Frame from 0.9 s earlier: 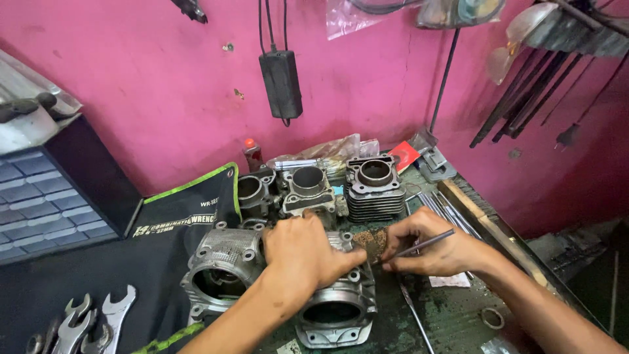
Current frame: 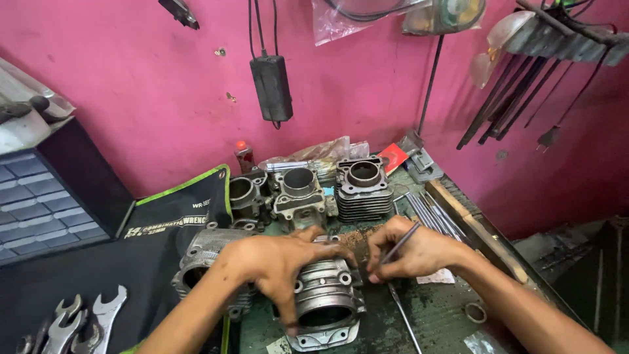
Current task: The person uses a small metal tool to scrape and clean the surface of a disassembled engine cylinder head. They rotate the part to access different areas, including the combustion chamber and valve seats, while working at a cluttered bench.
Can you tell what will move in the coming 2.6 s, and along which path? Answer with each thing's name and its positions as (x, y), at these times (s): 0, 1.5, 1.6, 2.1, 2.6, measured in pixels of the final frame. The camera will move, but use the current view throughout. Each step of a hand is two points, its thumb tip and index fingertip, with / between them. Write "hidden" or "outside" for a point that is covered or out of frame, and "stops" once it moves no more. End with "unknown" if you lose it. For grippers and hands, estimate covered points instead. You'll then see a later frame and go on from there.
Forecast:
silver finned cylinder head: (324, 293) (313, 293) stops
thin metal scraper tool: (395, 248) (420, 254) (413, 270) (417, 289) (414, 299)
left hand: (287, 338)/(351, 256) (275, 261)/(338, 239) (273, 262)/(334, 239) (280, 261)/(327, 237) (270, 259)/(328, 236)
right hand: (371, 282)/(376, 273) (378, 270)/(386, 264) (368, 280)/(379, 275) (376, 289)/(382, 289) (375, 297)/(378, 288)

